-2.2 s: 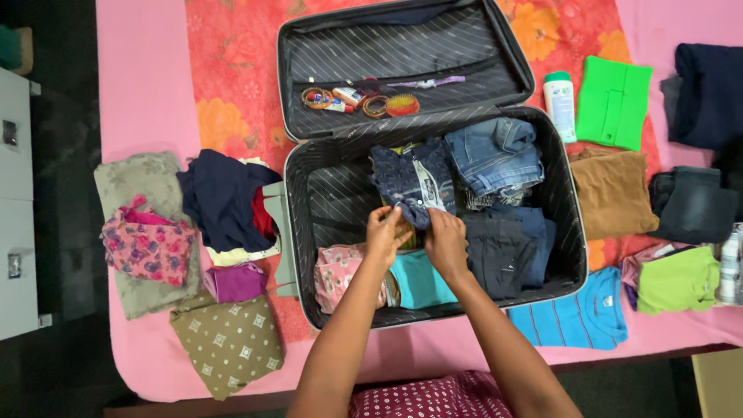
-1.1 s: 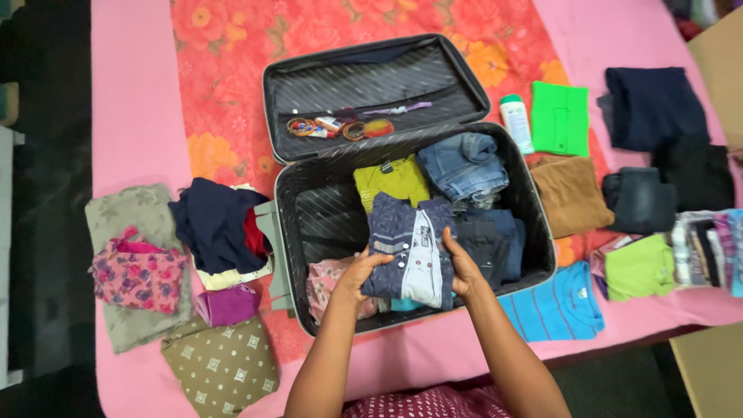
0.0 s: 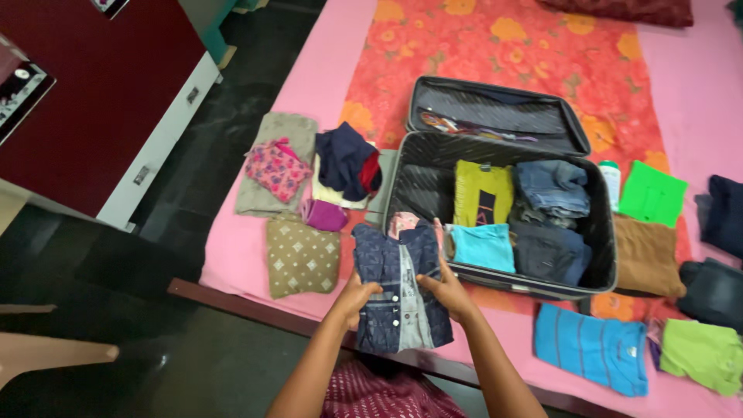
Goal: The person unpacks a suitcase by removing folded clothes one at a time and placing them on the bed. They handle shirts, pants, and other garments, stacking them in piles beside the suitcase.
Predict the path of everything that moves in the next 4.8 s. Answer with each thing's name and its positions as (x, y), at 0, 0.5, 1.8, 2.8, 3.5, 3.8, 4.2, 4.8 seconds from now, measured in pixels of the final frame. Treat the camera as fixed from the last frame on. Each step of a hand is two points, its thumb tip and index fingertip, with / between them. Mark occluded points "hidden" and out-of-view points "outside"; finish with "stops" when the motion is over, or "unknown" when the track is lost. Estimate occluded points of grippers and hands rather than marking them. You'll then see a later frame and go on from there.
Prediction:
navy patterned shirt with grey front panel: (401, 288) (327, 246) (347, 152) (334, 157) stops
lime-yellow shirt with black print: (483, 195) (483, 195) (483, 195) (483, 195) (483, 195) (483, 195) (483, 195) (485, 161)
left hand: (380, 290)/(374, 259) (314, 252)/(316, 228) (338, 165)/(340, 145) (404, 197)/(412, 180) (453, 229)/(458, 215) (457, 223)/(459, 211) (448, 219)/(444, 217) (456, 213)/(448, 217)
right hand: (418, 279)/(426, 249) (338, 235)/(356, 211) (344, 172)/(351, 147) (417, 216)/(423, 206) (490, 239)/(494, 231) (497, 221)/(498, 215) (483, 220)/(483, 222) (479, 211)/(479, 205)

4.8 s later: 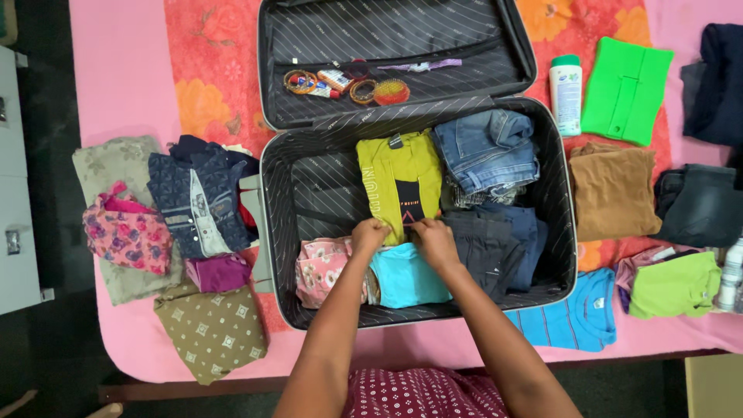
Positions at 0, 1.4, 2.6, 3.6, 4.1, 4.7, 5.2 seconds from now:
lime-yellow shirt with black print: (399, 183) (426, 239) (299, 345) (217, 209) (211, 208) (194, 216) (194, 216)
left hand: (391, 227)/(382, 234) (406, 259)/(413, 247) (268, 342)/(277, 324) (193, 213)/(187, 197) (204, 250)/(196, 224) (233, 323)/(234, 304) (338, 311)/(346, 299)
right hand: (414, 236)/(413, 225) (470, 233)/(442, 237) (303, 365)/(311, 327) (217, 216)/(227, 186) (231, 260)/(220, 231) (284, 344)/(278, 324) (372, 340)/(371, 322)

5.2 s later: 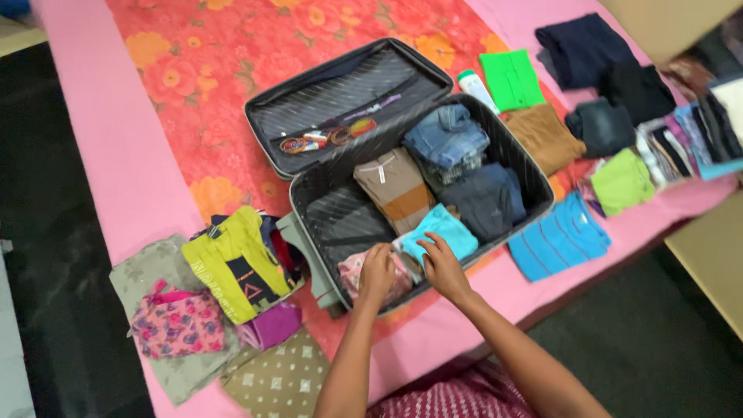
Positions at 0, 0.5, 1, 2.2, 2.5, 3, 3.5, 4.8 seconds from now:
beige shirt with orange stripe: (395, 190) (395, 190) (384, 187) (384, 171) (385, 180) (421, 206) (380, 256) (260, 254)
left hand: (388, 258)/(391, 245) (390, 219)/(384, 209) (397, 227)/(382, 233) (369, 179)/(380, 186) (379, 186)/(386, 187) (405, 217)/(412, 214) (362, 276)/(365, 265) (252, 283)/(231, 286)
right hand: (425, 255)/(418, 240) (420, 200)/(414, 191) (415, 206)/(407, 201) (407, 179)/(397, 170) (400, 194)/(393, 187) (436, 167)/(420, 174) (389, 243)/(386, 206) (278, 277)/(282, 239)

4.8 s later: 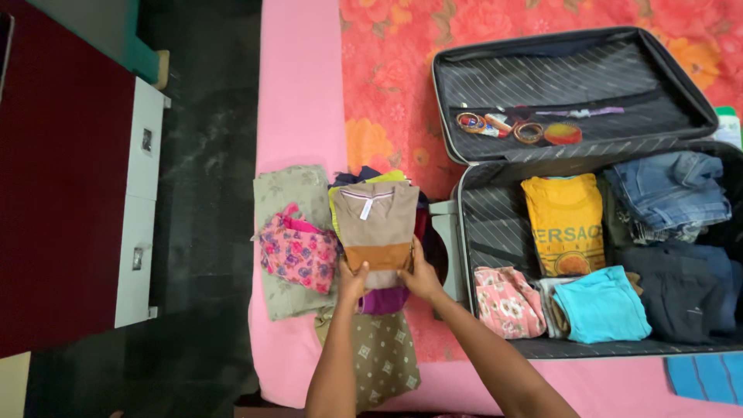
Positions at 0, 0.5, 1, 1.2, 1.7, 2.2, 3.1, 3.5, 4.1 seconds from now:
turquoise folded garment: (601, 305) (601, 305) (601, 305) (601, 305) (591, 294) (614, 294) outside outside (636, 373)
left hand: (369, 264)/(346, 254) (386, 298)/(354, 277) (496, 367)/(498, 345) (525, 357)/(525, 341) (543, 301)/(535, 287) (586, 291)/(569, 276) outside/(627, 409) outside (606, 376)/(592, 357)
right hand: (400, 272)/(418, 235) (417, 296)/(417, 269) (510, 358)/(515, 339) (546, 362)/(548, 344) (563, 322)/(570, 309) (600, 313)/(597, 295) outside outside (674, 379)/(674, 368)

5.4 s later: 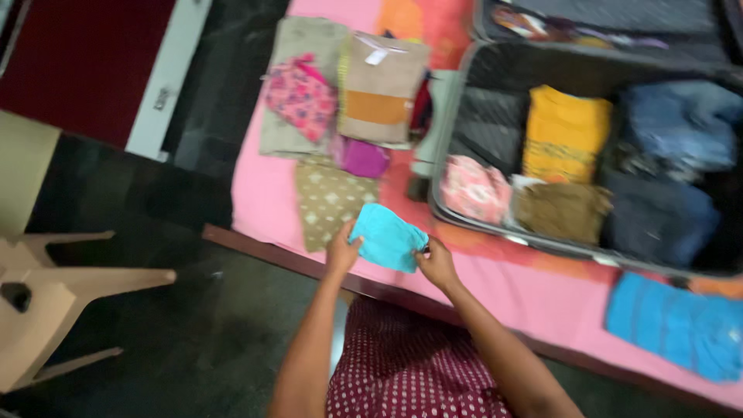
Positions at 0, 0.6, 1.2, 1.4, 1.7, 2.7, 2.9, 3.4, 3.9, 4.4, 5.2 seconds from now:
turquoise folded garment: (389, 238) (291, 180) (277, 182) (263, 177) stops
olive-brown folded shorts: (562, 211) (562, 211) (562, 211) (562, 211) (562, 211) (563, 201) (568, 197) (597, 182) (531, 157) (409, 174) (271, 188)
left hand: (362, 237)/(355, 220) (276, 153)/(283, 155) (292, 206)/(280, 185) (291, 191)/(280, 171) (419, 184)/(426, 168) (516, 216)/(502, 216) (524, 205)/(520, 207) (543, 175)/(537, 180) (529, 157)/(530, 144) (389, 192)/(390, 177) (278, 211)/(274, 212)
right hand: (415, 249)/(418, 239) (286, 215)/(289, 214) (283, 244)/(280, 241) (291, 232)/(288, 229) (430, 206)/(428, 202) (549, 209)/(554, 205) (551, 210)/(555, 192) (578, 201)/(585, 180) (547, 205)/(507, 222) (431, 172)/(429, 155) (284, 179)/(283, 164)

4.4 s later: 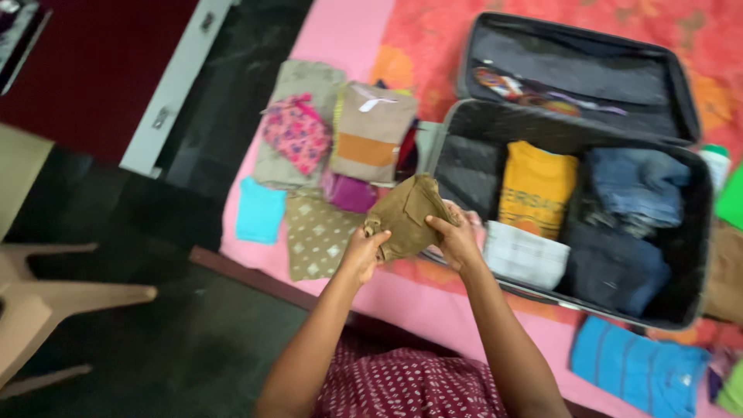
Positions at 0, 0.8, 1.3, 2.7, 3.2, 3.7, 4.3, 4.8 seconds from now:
olive-brown folded shorts: (409, 217) (279, 215) (279, 211) (253, 211) stops
white plaid folded garment: (525, 255) (525, 255) (525, 255) (525, 255) (525, 255) (529, 246) (546, 218) (513, 223)
left hand: (390, 231)/(391, 218) (277, 236)/(273, 236) (273, 234)/(256, 227) (499, 256)/(507, 255) (503, 269)/(521, 243) (511, 259)/(531, 243) (549, 249)/(525, 221) (504, 241)/(506, 228)
right hand: (429, 217)/(428, 202) (287, 207)/(288, 193) (289, 202)/(294, 179) (563, 269)/(564, 264) (559, 263)/(559, 263) (550, 264)/(558, 255) (553, 250)/(563, 238) (539, 260)/(552, 242)

